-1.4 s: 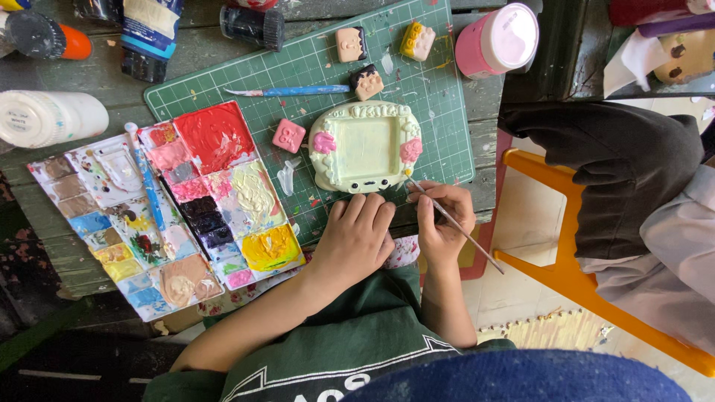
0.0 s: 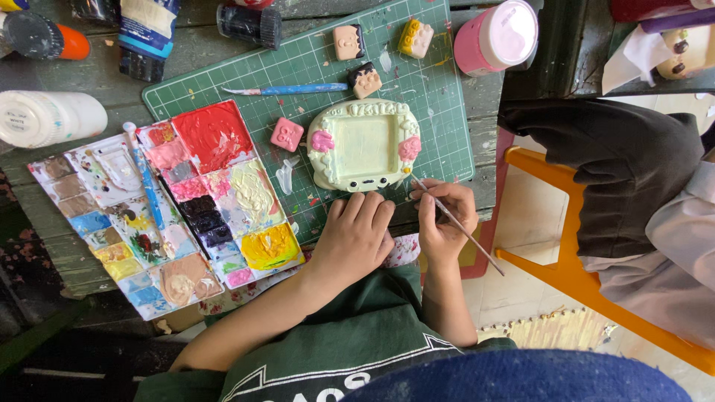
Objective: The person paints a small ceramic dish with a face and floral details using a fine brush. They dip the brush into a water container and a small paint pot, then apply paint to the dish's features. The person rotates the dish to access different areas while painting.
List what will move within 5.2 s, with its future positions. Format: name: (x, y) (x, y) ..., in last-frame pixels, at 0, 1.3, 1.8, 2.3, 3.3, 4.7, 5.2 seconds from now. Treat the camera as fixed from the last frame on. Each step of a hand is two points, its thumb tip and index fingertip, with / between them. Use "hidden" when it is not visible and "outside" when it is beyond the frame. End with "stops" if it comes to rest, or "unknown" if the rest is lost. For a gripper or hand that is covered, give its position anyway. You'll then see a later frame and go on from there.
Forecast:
thin brown paintbrush: (457, 224) (473, 167) (487, 177) (463, 191) (431, 209) stops
left hand: (386, 232)/(386, 207) (337, 214)/(339, 200) (314, 205)/(310, 188) (308, 165)/(306, 151) (323, 213)/(321, 197) stops
right hand: (427, 193)/(437, 189) (456, 152)/(454, 149) (462, 153)/(461, 152) (436, 174)/(437, 172) (385, 196)/(395, 191) stops

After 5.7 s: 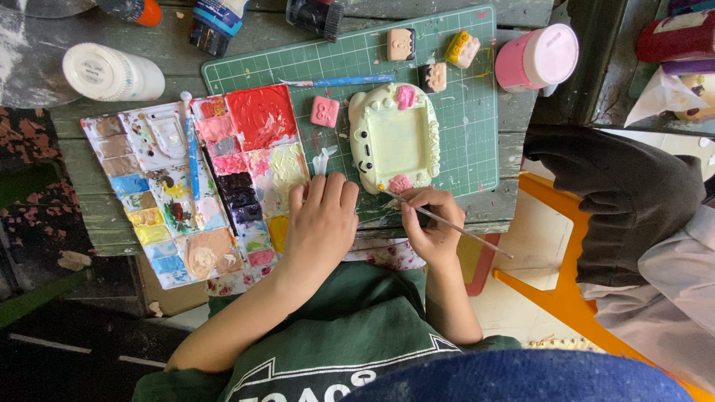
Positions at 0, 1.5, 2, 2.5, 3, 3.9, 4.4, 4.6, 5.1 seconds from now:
thin brown paintbrush: (449, 223) (451, 227) (445, 230) (447, 230) (440, 252) (427, 248) (426, 249) (426, 248) (437, 251)
right hand: (407, 203)/(418, 201) (411, 203)/(425, 204) (406, 204)/(417, 204) (407, 204)/(420, 203) (410, 216)/(424, 219) (397, 212)/(413, 216) (396, 212)/(411, 217) (396, 212)/(411, 218) (407, 219)/(425, 221)

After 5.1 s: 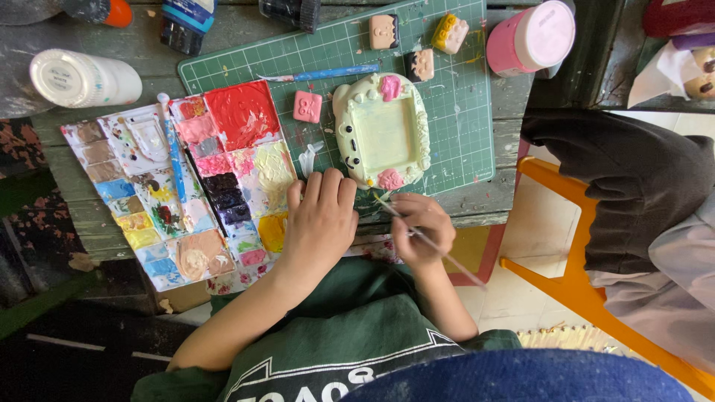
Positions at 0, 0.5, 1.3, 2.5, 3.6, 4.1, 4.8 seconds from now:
thin brown paintbrush: (432, 243) (521, 184) (384, 243) (360, 169) (512, 107) (489, 133) (500, 206)
pale green ceramic dish with face and flowers: (381, 132) (405, 130) (403, 118) (403, 118) (403, 118) (410, 109) (408, 127)
left hand: (348, 207)/(346, 194) (389, 211)/(394, 193) (221, 219)/(207, 210) (121, 203)/(109, 198) (78, 163)/(88, 162) (76, 168)/(92, 165) (123, 193)/(130, 194)
right hand: (401, 211)/(419, 213) (507, 149)/(512, 141) (371, 219)/(375, 215) (349, 170)/(356, 164) (509, 114)/(518, 113) (480, 124)/(492, 118) (478, 182)/(482, 180)

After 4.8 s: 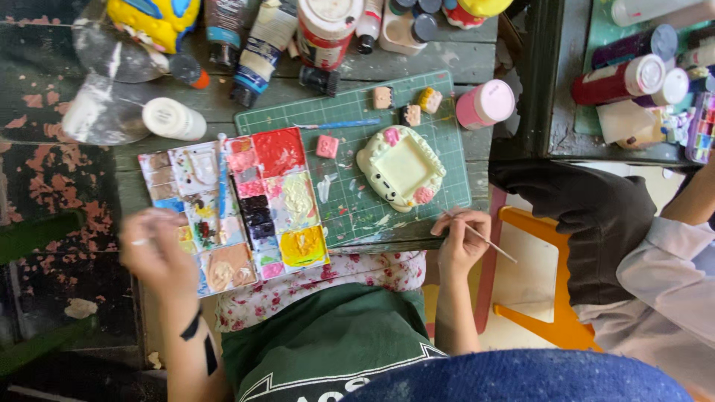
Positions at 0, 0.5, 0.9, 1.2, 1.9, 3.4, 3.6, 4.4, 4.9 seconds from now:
thin brown paintbrush: (480, 237) (464, 238) (464, 239) (464, 240) (466, 237) (439, 272) (432, 257) (392, 219) (383, 229)
small orange paint pot: (199, 78) (199, 78) (199, 78) (199, 78) (199, 78) (413, 252) (407, 244) (374, 210) (367, 219)
black paint pot lid: (183, 68) (183, 68) (183, 68) (183, 68) (183, 68) (400, 258) (395, 248) (360, 213) (349, 227)
left hand: (171, 217)/(174, 219) (356, 235)/(350, 222) (356, 232)/(349, 217) (355, 231)/(349, 217) (347, 234)/(342, 219) (395, 272)/(402, 248) (404, 268)/(393, 231) (366, 223)/(350, 208) (363, 238)/(347, 216)
right hand: (461, 217)/(464, 215) (451, 226)/(456, 222) (453, 228)/(458, 224) (454, 228)/(458, 225) (458, 225)/(460, 222) (432, 252)/(425, 239) (423, 241)/(418, 231) (376, 210)/(381, 203) (370, 212)/(372, 205)

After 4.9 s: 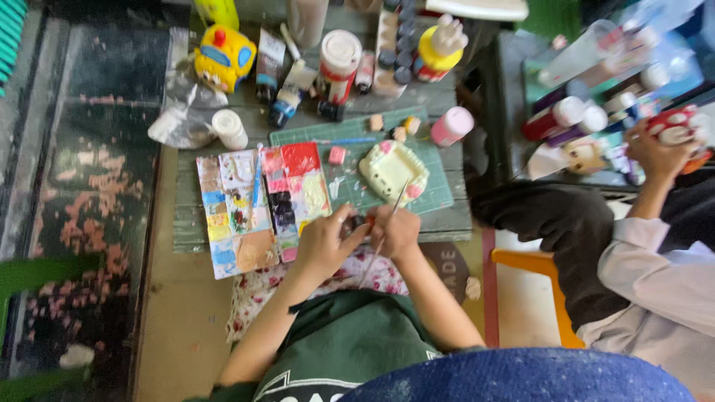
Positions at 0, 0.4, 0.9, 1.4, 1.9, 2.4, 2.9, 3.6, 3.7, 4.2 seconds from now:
thin brown paintbrush: (383, 234) (475, 193) (453, 239) (451, 235) (404, 260) (389, 246) (402, 247) (399, 264) (404, 265) (416, 259)
small orange paint pot: (370, 224) (446, 193) (421, 237) (372, 236) (335, 215) (337, 221) (336, 222) (341, 231) stops
black paint pot lid: (355, 224) (335, 195) (349, 198) stops
left hand: (367, 228)/(354, 215) (348, 200)/(337, 187) (379, 241)/(373, 210) (372, 238)/(363, 217) (329, 222)/(322, 197) (329, 226)/(326, 202) (329, 228)/(324, 203) (334, 230)/(330, 213) stops
right hand: (372, 220)/(373, 215) (466, 190)/(453, 186) (452, 228)/(440, 224) (464, 236)/(440, 205) (381, 246)/(397, 245) (354, 231)/(371, 229) (378, 235)/(391, 233) (379, 245)/(382, 240) (378, 245)/(379, 239) (398, 245)/(399, 239)

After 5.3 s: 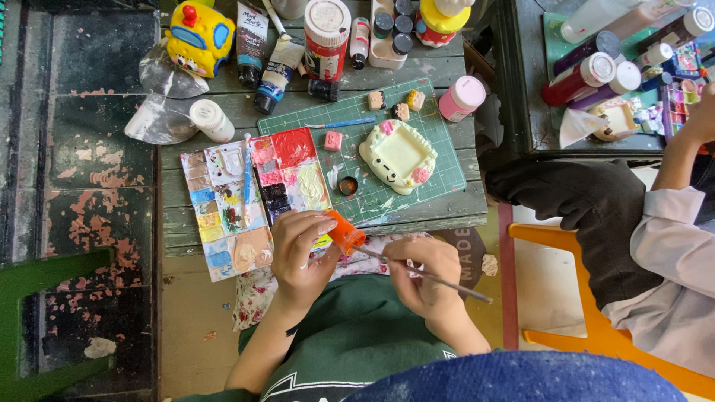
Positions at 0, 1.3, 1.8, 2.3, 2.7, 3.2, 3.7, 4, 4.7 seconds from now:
thin brown paintbrush: (422, 274) (468, 230) (459, 238) (464, 241) stops
small orange paint pot: (345, 233) (367, 217) (367, 227) stops
left hand: (341, 234)/(328, 221) (369, 227)/(365, 195) (366, 237)/(363, 202) stops
right hand: (390, 254)/(394, 251) (436, 219)/(439, 215) (423, 228)/(430, 224) (424, 230)/(433, 225) (425, 228)/(433, 224) (426, 228)/(434, 223) stops

